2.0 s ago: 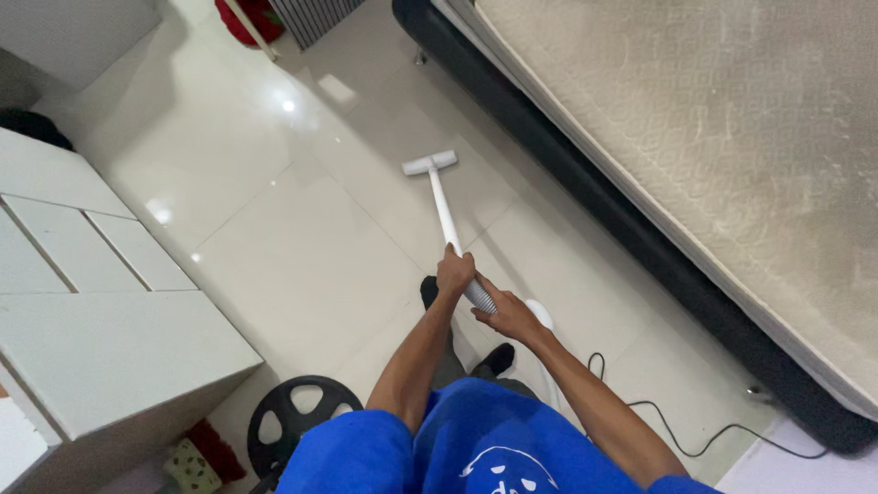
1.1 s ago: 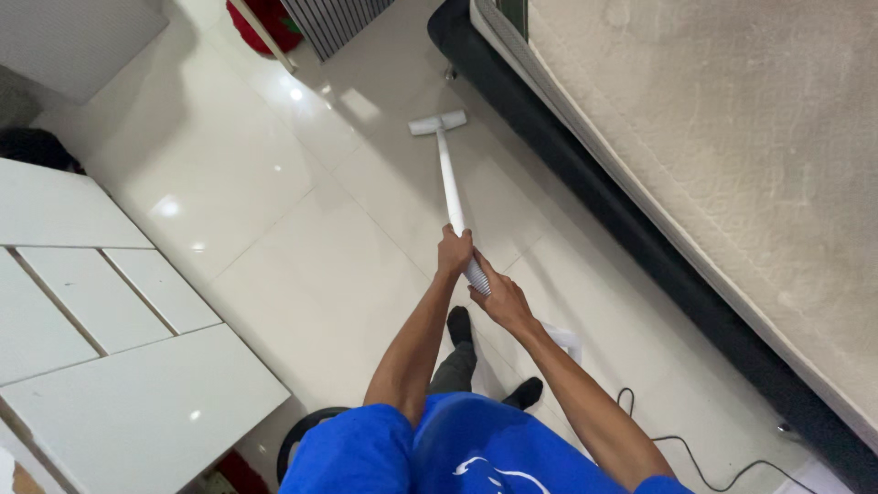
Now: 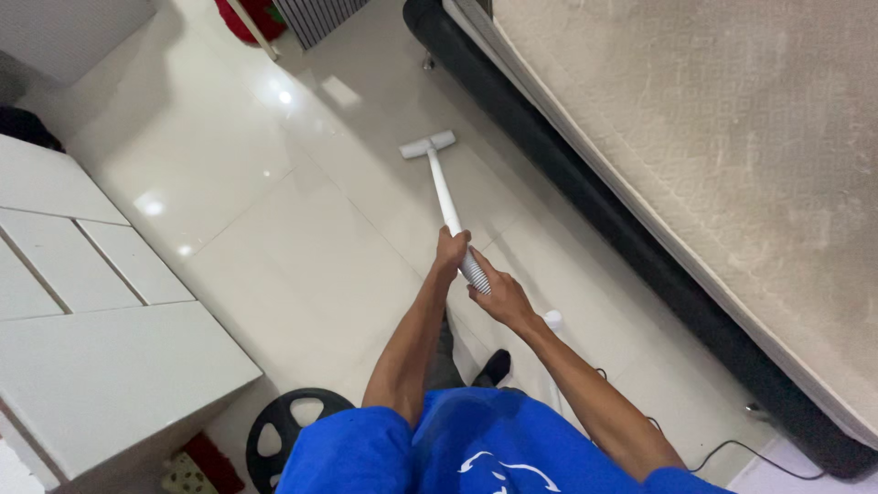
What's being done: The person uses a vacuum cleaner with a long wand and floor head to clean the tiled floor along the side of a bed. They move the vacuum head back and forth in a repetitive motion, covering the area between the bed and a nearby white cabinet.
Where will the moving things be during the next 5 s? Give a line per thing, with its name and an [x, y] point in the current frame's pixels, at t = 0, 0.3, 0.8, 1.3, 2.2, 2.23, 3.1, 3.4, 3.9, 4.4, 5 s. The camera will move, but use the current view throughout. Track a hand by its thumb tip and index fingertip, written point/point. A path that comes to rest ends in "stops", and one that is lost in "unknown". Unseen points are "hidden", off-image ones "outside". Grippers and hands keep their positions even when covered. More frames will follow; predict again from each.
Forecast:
white vacuum wand with floor head: [447, 206] [457, 211] [469, 202] [466, 177] [501, 199] [503, 201] [551, 270] [541, 263] [474, 223] [442, 190] [443, 207]
left hand: [467, 234]/[459, 230] [475, 237]/[465, 233] [485, 236]/[467, 228] [484, 217]/[460, 205] [509, 242]/[487, 225] [511, 244]/[490, 227] [551, 305]/[527, 279] [545, 293]/[525, 275] [492, 259]/[467, 246] [464, 233]/[441, 221] [470, 241]/[444, 233]
right hand: [470, 292]/[472, 244] [478, 299]/[481, 252] [488, 297]/[494, 250] [487, 274]/[493, 227] [507, 294]/[519, 251] [509, 297]/[521, 253] [550, 374]/[565, 330] [549, 364]/[563, 320] [506, 326]/[508, 279] [474, 286]/[473, 242] [485, 304]/[479, 256]

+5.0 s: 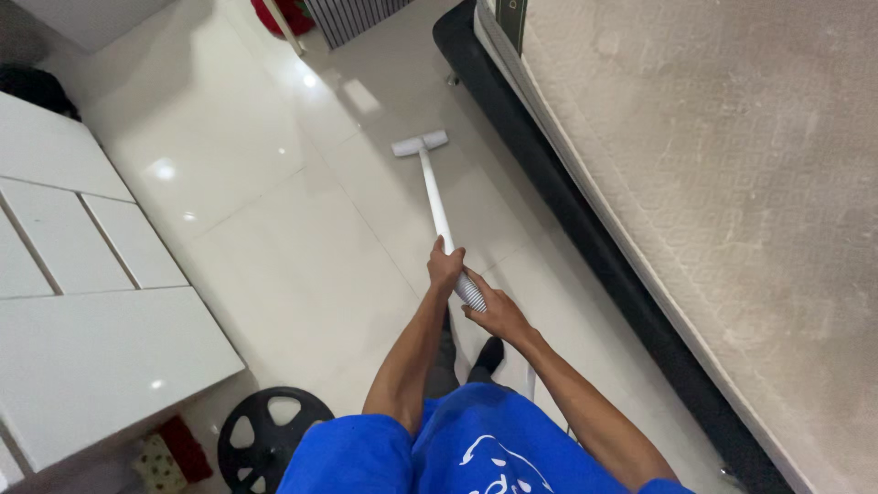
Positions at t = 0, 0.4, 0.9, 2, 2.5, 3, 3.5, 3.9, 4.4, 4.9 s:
white vacuum wand with floor head: [439, 214] [438, 237] [437, 222] [419, 164] [424, 183] [434, 239] [440, 246] [428, 209] [415, 196] [433, 218]
left hand: [461, 250]/[437, 239] [460, 266]/[436, 255] [458, 255]/[436, 244] [439, 206]/[420, 194] [443, 220]/[425, 210] [452, 260]/[434, 252] [455, 268]/[438, 256] [443, 241]/[427, 229] [433, 234]/[418, 220] [450, 246]/[432, 234]
right hand: [465, 312]/[466, 266] [466, 333]/[464, 283] [458, 314]/[460, 266] [435, 253]/[439, 210] [442, 272]/[440, 224] [457, 326]/[452, 275] [455, 333]/[464, 281] [430, 291]/[444, 252] [416, 282]/[427, 241] [437, 302]/[447, 258]

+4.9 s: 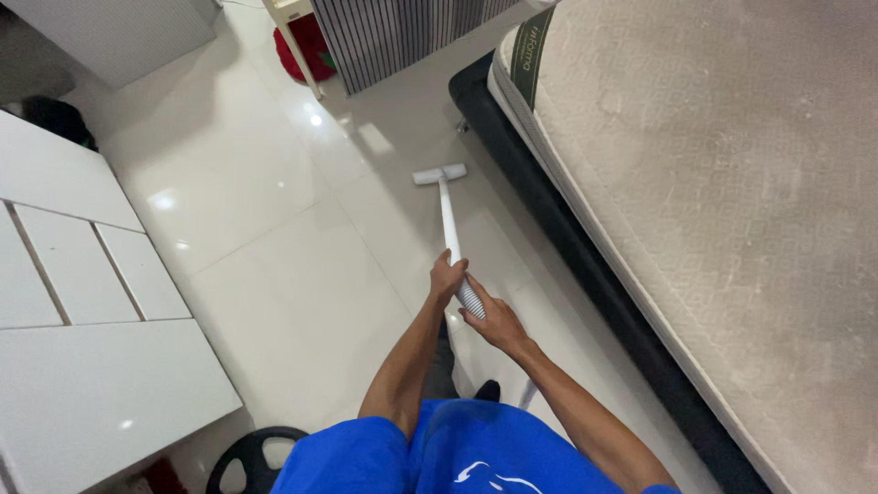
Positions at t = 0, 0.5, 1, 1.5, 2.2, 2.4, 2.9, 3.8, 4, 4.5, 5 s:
white vacuum wand with floor head: [450, 233] [468, 235] [460, 203] [458, 204] [466, 238] [472, 238] [476, 217] [436, 226] [437, 234] [440, 230] [438, 202]
left hand: [465, 261]/[446, 250] [478, 266]/[459, 254] [470, 243]/[451, 232] [467, 246]/[449, 235] [478, 270]/[457, 258] [480, 271]/[460, 257] [479, 257]/[461, 243] [448, 262]/[430, 252] [448, 270]/[431, 259] [454, 264]/[436, 253] [450, 244]/[432, 231]
right hand: [461, 312]/[468, 270] [479, 318]/[486, 278] [470, 290]/[479, 253] [465, 292]/[475, 254] [474, 322]/[484, 283] [476, 324]/[487, 284] [474, 306]/[486, 270] [447, 312]/[454, 272] [444, 321]/[452, 279] [452, 319]/[460, 277] [446, 293]/[458, 252]

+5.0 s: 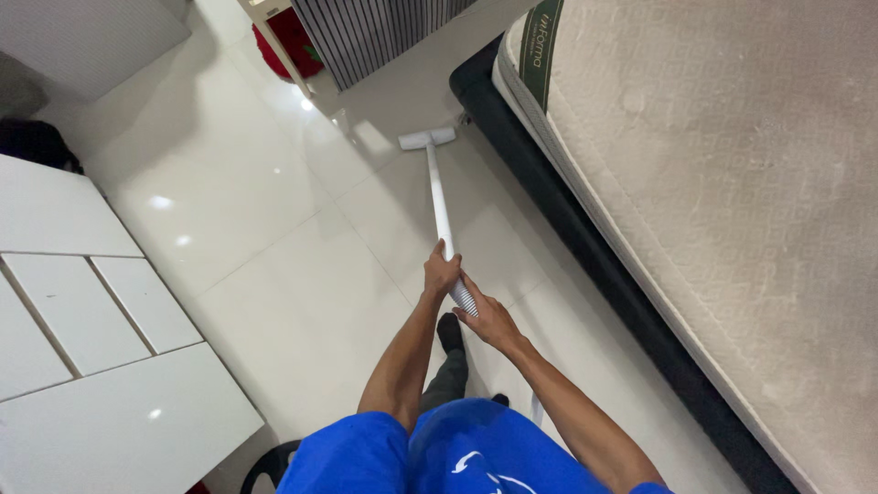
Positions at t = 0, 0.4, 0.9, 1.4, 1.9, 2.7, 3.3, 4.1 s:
white vacuum wand with floor head: [442, 214] [450, 223] [465, 250] [451, 259] [442, 244] [441, 241] [448, 250] [445, 228]
left hand: [457, 255]/[438, 241] [467, 263]/[447, 249] [477, 282]/[459, 268] [466, 289]/[446, 276] [457, 284]/[438, 269] [463, 279]/[440, 264] [465, 281]/[445, 268] [466, 272]/[443, 254]
right hand: [453, 312]/[464, 268] [462, 320]/[472, 275] [476, 346]/[484, 300] [467, 356]/[472, 310] [454, 347]/[462, 301] [465, 343]/[464, 296] [467, 344]/[466, 298] [466, 334]/[467, 288]

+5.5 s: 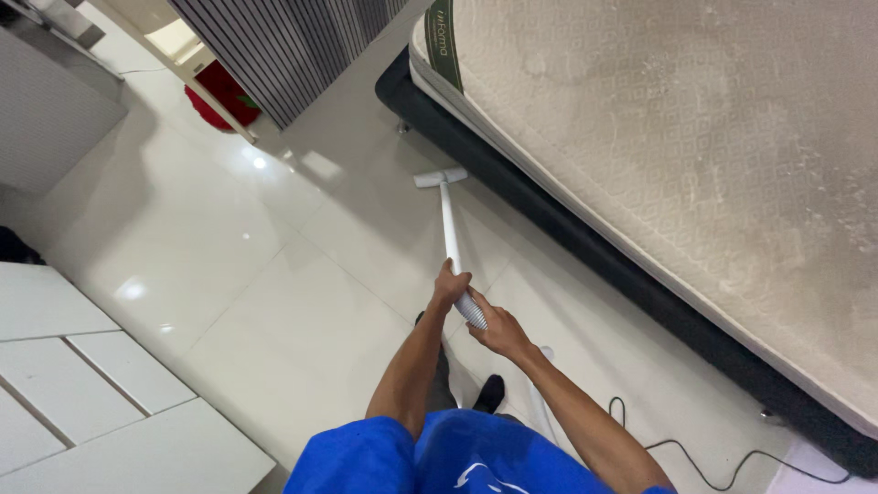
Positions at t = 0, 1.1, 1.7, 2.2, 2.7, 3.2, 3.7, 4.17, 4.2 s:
white vacuum wand with floor head: [450, 239] [471, 239] [491, 273] [463, 256] [412, 231] [410, 229] [428, 257] stops
left hand: [468, 274]/[446, 259] [487, 277]/[462, 258] [500, 301]/[481, 285] [476, 285]/[457, 272] [437, 266]/[415, 256] [434, 267]/[413, 257] [455, 285]/[432, 276] stops
right hand: [469, 329]/[470, 284] [490, 333]/[493, 289] [506, 368]/[510, 323] [487, 348]/[485, 303] [453, 321]/[444, 279] [447, 322]/[437, 277] [475, 346]/[461, 302] stops

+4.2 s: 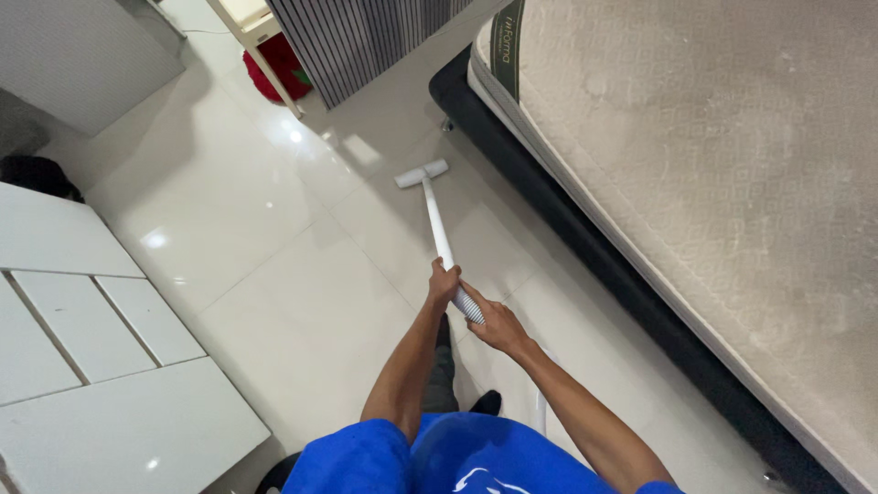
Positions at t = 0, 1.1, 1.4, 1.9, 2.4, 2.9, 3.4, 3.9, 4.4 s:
white vacuum wand with floor head: [439, 235] [415, 179] [425, 198] [454, 243] [483, 270] [478, 239] [481, 230] [516, 263] [515, 278]
left hand: [459, 266]/[438, 256] [431, 224]/[413, 212] [442, 238]/[423, 226] [469, 273]/[449, 260] [492, 297]/[472, 281] [487, 273]/[468, 257] [492, 267]/[473, 249] [519, 294]/[498, 276] [516, 307]/[501, 289]
right hand: [469, 323]/[462, 278] [433, 269]/[431, 228] [443, 287]/[440, 246] [470, 331]/[471, 286] [494, 363]/[497, 316] [487, 334]/[492, 288] [491, 326]/[496, 280] [519, 359]/[528, 313] [517, 378]/[525, 331]

